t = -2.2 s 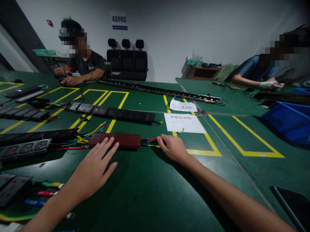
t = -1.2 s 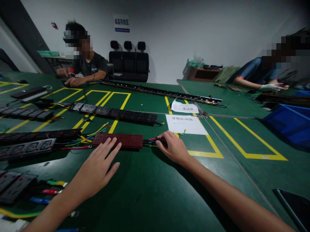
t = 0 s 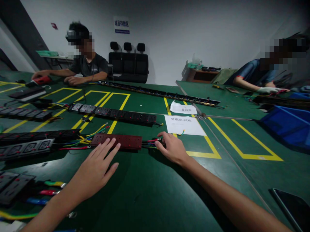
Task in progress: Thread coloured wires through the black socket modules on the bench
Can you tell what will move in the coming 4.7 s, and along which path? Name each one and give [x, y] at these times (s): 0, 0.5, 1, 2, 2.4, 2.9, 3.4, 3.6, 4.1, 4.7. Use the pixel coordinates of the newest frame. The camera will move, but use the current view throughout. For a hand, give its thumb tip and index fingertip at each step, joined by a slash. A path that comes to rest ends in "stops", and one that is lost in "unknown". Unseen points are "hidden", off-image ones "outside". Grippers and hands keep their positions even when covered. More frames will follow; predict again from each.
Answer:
dark red socket module with coloured wires: [117, 141] [118, 141] [118, 141] [118, 141] [117, 141] [118, 143] [118, 143] [118, 143] [117, 144] [116, 148]
right hand: [157, 141]/[158, 138] [156, 145]/[154, 139] [160, 138]/[162, 139] [160, 139]/[161, 144] [161, 142]/[160, 139] [161, 143]/[160, 141] [158, 144]/[159, 141] [157, 143]/[155, 136] [155, 148]/[152, 146] [157, 148]/[157, 153]

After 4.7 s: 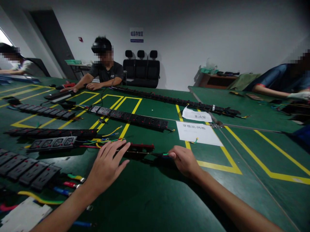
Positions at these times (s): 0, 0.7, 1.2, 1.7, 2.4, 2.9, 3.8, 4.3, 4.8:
left hand: [125, 158]/[130, 143] [126, 157]/[131, 144] [124, 157]/[130, 149] [121, 157]/[133, 148] [121, 157]/[133, 148] [121, 157]/[133, 148] [116, 157]/[133, 149] stops
right hand: [170, 154]/[168, 158] [168, 147]/[175, 160] [171, 143]/[172, 152] [166, 150]/[171, 158] [167, 148]/[169, 148] [174, 163]/[171, 151] [173, 153]/[172, 158] [172, 153]/[172, 156] [173, 153]/[171, 156]

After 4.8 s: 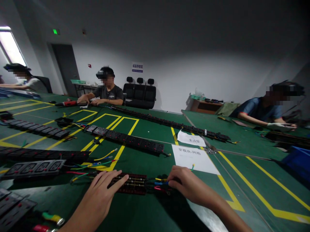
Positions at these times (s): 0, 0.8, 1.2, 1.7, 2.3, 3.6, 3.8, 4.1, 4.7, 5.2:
left hand: [107, 187]/[128, 176] [107, 187]/[128, 176] [108, 186]/[128, 176] [109, 186]/[128, 176] [113, 186]/[128, 174] [115, 186]/[129, 174] [115, 186]/[128, 174] [114, 186]/[129, 174] [114, 186]/[128, 176] [120, 188]/[124, 177]
right hand: [171, 183]/[169, 186] [172, 186]/[175, 192] [171, 183]/[171, 185] [171, 183]/[173, 185] [168, 177]/[174, 186] [174, 199]/[169, 189] [174, 201]/[171, 188] [175, 194]/[179, 177] [176, 215]/[179, 203] [168, 197]/[164, 184]

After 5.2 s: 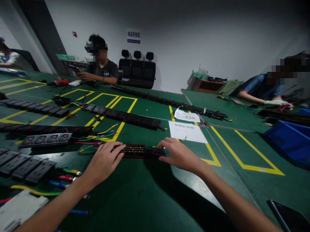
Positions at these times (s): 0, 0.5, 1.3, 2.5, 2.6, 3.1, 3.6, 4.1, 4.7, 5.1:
right hand: [161, 158]/[158, 150] [168, 156]/[162, 152] [166, 154]/[165, 156] [163, 150]/[162, 151] [163, 148]/[162, 150] [168, 142]/[169, 149] [166, 142]/[167, 151] [162, 145]/[168, 152] [161, 147]/[165, 152] [162, 147]/[165, 152]

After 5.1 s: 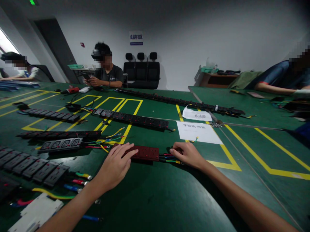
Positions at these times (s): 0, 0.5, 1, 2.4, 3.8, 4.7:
dark red socket module with coloured wires: [136, 153] [136, 153] [135, 157] [88, 127] [91, 127] [91, 127]
short black four-socket module with coloured wires: [61, 144] [61, 144] [61, 144] [61, 144] [59, 142] [128, 156]
left hand: [128, 159]/[137, 150] [131, 160]/[138, 150] [131, 164]/[138, 152] [90, 123]/[88, 122] [57, 147]/[69, 134] [131, 161]/[138, 150]
right hand: [171, 150]/[175, 155] [170, 149]/[175, 155] [170, 148]/[174, 154] [171, 144]/[175, 151] stops

